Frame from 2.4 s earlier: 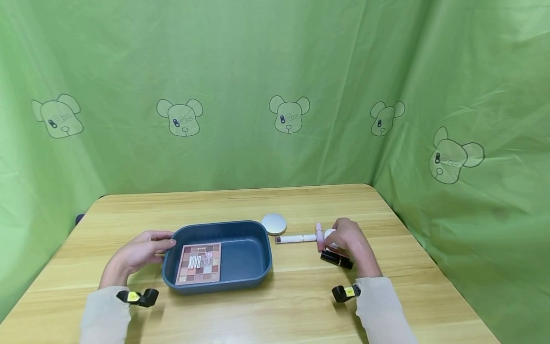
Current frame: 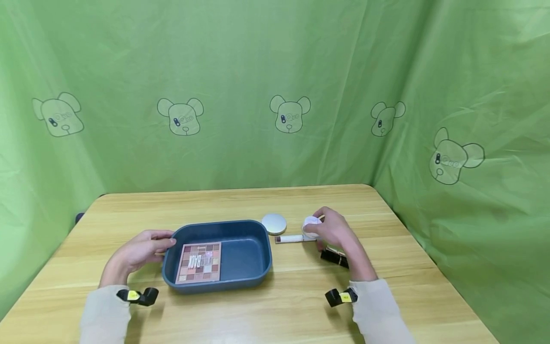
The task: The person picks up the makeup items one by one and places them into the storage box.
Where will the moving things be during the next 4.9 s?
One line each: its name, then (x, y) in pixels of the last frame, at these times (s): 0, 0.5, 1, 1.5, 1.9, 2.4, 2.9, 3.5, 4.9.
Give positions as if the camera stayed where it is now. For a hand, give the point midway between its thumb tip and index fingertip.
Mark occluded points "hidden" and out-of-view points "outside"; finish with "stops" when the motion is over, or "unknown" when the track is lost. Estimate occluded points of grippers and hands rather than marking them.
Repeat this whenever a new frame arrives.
small round white jar: (313, 226) (303, 227) (293, 226) (284, 226) (277, 226) (266, 228) (258, 229) (252, 232) (240, 252)
right hand: (322, 222) (313, 222) (304, 220) (296, 219) (289, 221) (278, 221) (269, 225) (262, 229) (252, 251)

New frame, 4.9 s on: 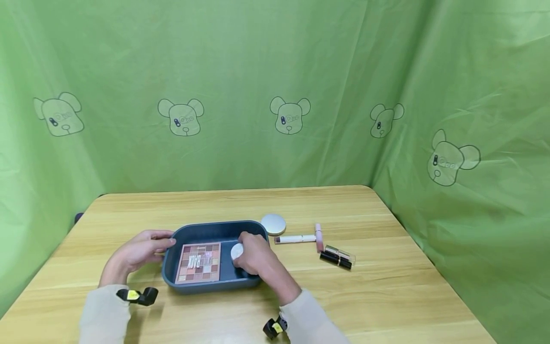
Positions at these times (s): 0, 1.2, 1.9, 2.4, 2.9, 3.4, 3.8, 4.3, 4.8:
small round white jar: (240, 252) (237, 255) (236, 254) (236, 252) (234, 248) (231, 246) stops

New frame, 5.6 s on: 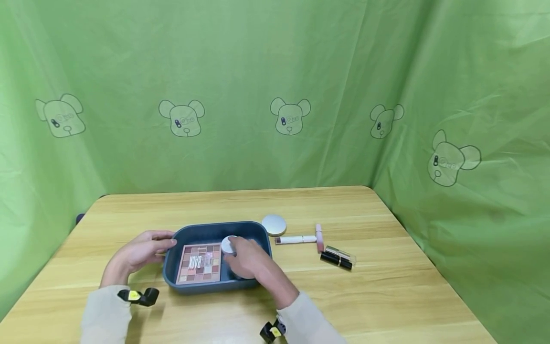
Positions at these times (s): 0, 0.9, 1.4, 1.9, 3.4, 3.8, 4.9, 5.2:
right hand: (242, 243) (257, 218) (272, 209) (283, 208) (284, 225) (285, 228) (289, 241) (289, 240)

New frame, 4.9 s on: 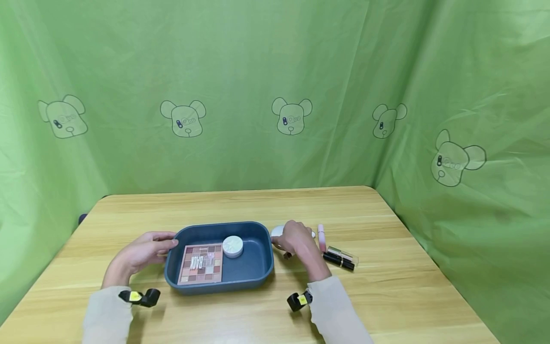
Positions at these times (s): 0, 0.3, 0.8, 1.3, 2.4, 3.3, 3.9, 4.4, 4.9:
round silver compact: (279, 232) (279, 233) (279, 233) (278, 235) (278, 234) (281, 226) (283, 223) (284, 220) (276, 220)
right hand: (291, 241) (291, 241) (292, 233) (291, 236) (291, 235) (293, 229) (296, 223) (296, 221) (288, 220)

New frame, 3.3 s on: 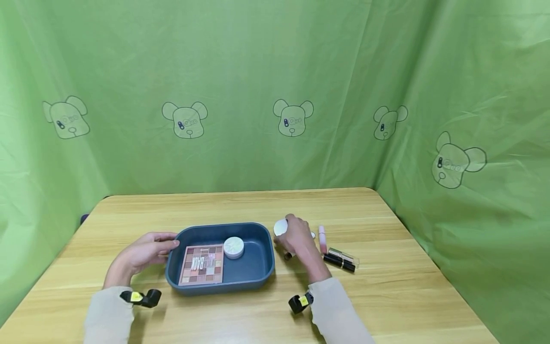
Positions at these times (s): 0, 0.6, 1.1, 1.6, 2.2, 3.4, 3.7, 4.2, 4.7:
round silver compact: (282, 227) (284, 224) (285, 221) (277, 221) (265, 226) (245, 243) (241, 250) (239, 261) (237, 266)
right hand: (294, 230) (297, 224) (297, 222) (289, 221) (276, 226) (256, 243) (254, 251) (251, 261) (249, 266)

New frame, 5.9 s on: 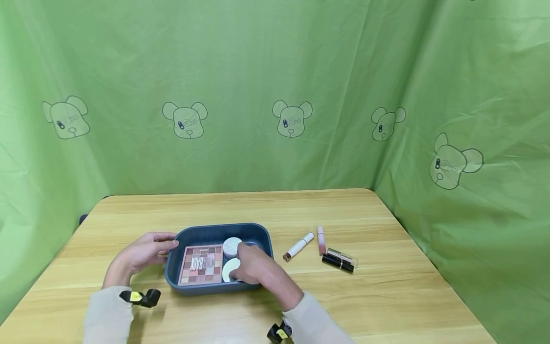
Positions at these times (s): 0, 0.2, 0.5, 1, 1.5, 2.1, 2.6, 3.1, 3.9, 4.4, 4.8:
right hand: (248, 264) (248, 263) (250, 263) (251, 264) (251, 263) (250, 261) (251, 261) (251, 254) (267, 234) (277, 226) (287, 221)

